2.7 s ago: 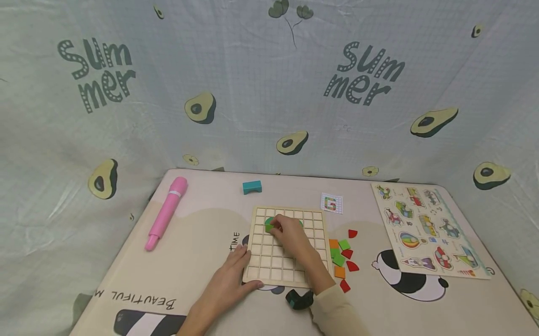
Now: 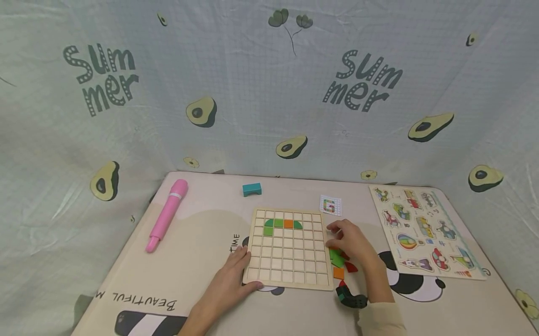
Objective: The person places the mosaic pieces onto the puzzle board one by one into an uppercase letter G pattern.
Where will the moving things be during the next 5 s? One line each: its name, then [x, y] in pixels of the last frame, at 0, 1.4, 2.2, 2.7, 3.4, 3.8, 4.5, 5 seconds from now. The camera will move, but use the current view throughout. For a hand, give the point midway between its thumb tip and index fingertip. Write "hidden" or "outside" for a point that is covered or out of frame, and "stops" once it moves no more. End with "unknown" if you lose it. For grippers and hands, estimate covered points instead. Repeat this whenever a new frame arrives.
orange square tile: [334, 243] [310, 232] [277, 233] [269, 240] stops
right hand: [323, 236] [305, 234] [274, 234] [265, 239] [263, 242] [266, 238] [293, 234] [312, 233]

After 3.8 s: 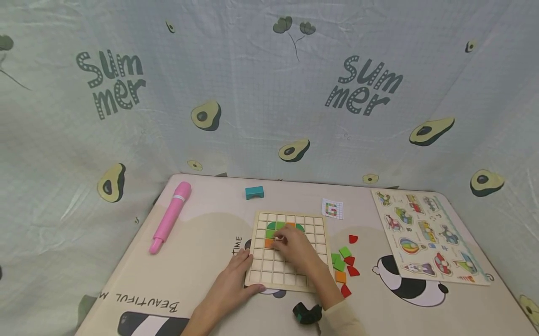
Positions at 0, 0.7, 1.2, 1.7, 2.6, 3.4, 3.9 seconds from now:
light green square tile: [345, 253] [345, 253] [345, 253] [345, 253] [344, 251] [337, 242] [312, 233]
right hand: [268, 241] [295, 236] [315, 236] [336, 235] [339, 251] [334, 240] [309, 233]

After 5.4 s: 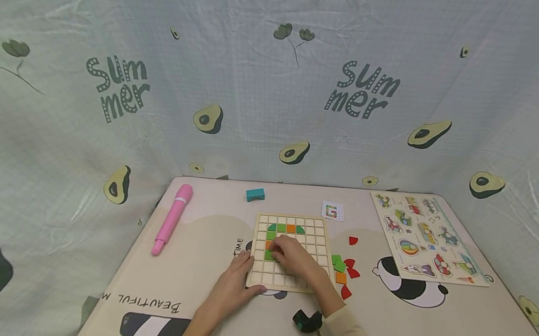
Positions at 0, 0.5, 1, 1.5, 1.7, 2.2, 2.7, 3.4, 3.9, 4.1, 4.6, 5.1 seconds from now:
red quarter-circle tile: [353, 241] [353, 241] [353, 241] [353, 241] [353, 241] hidden hidden [353, 240] [349, 236] [342, 234] [321, 234] [297, 243]
right hand: [266, 253] [265, 258] [270, 251] [285, 244] [294, 241] [317, 234] [336, 234] [344, 241] [345, 238] [340, 236] [318, 236] [295, 245]

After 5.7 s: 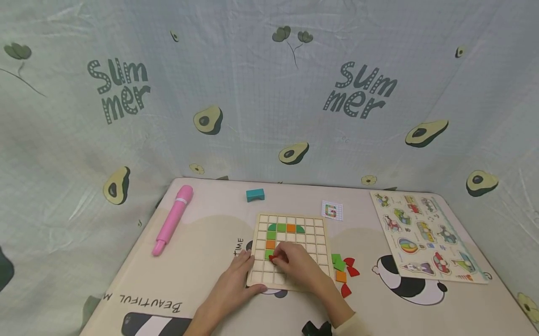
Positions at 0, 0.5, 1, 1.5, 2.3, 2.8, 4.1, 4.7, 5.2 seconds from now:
light green square tile: [339, 265] [339, 265] [339, 265] [339, 265] [339, 265] [339, 265] [334, 254] [300, 250] [286, 260]
right hand: [269, 260] [265, 265] [266, 263] [278, 249] [315, 244] [329, 252] [323, 247] [297, 251] [284, 259]

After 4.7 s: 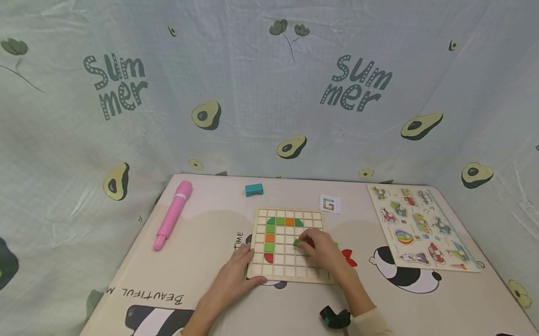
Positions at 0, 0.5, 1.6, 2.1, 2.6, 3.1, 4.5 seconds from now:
light green square tile: [298, 243] [285, 253] [280, 259] stops
orange square tile: [338, 268] [338, 268] [338, 268] [338, 268] [338, 268] [338, 268] [303, 258]
right hand: [295, 244] [282, 252] [280, 253] [305, 250] [324, 254] [330, 266] [298, 255]

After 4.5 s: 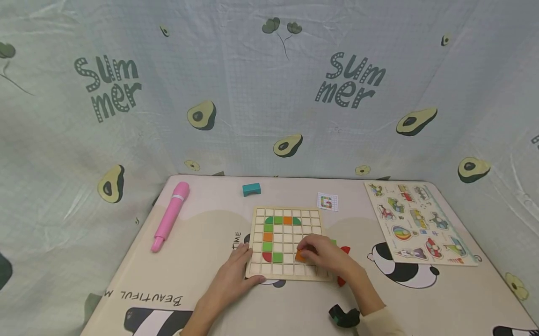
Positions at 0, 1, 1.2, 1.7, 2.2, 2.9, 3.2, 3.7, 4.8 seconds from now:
orange square tile: [301, 257] [287, 258] stops
red quarter-circle tile: [345, 249] [345, 249] [345, 249] [345, 249] [345, 249] [345, 249] [345, 249] [344, 248] [320, 244]
right hand: [296, 253] [281, 257] [281, 256] [290, 249] [307, 244] [330, 243] [336, 247] [339, 250] [316, 244]

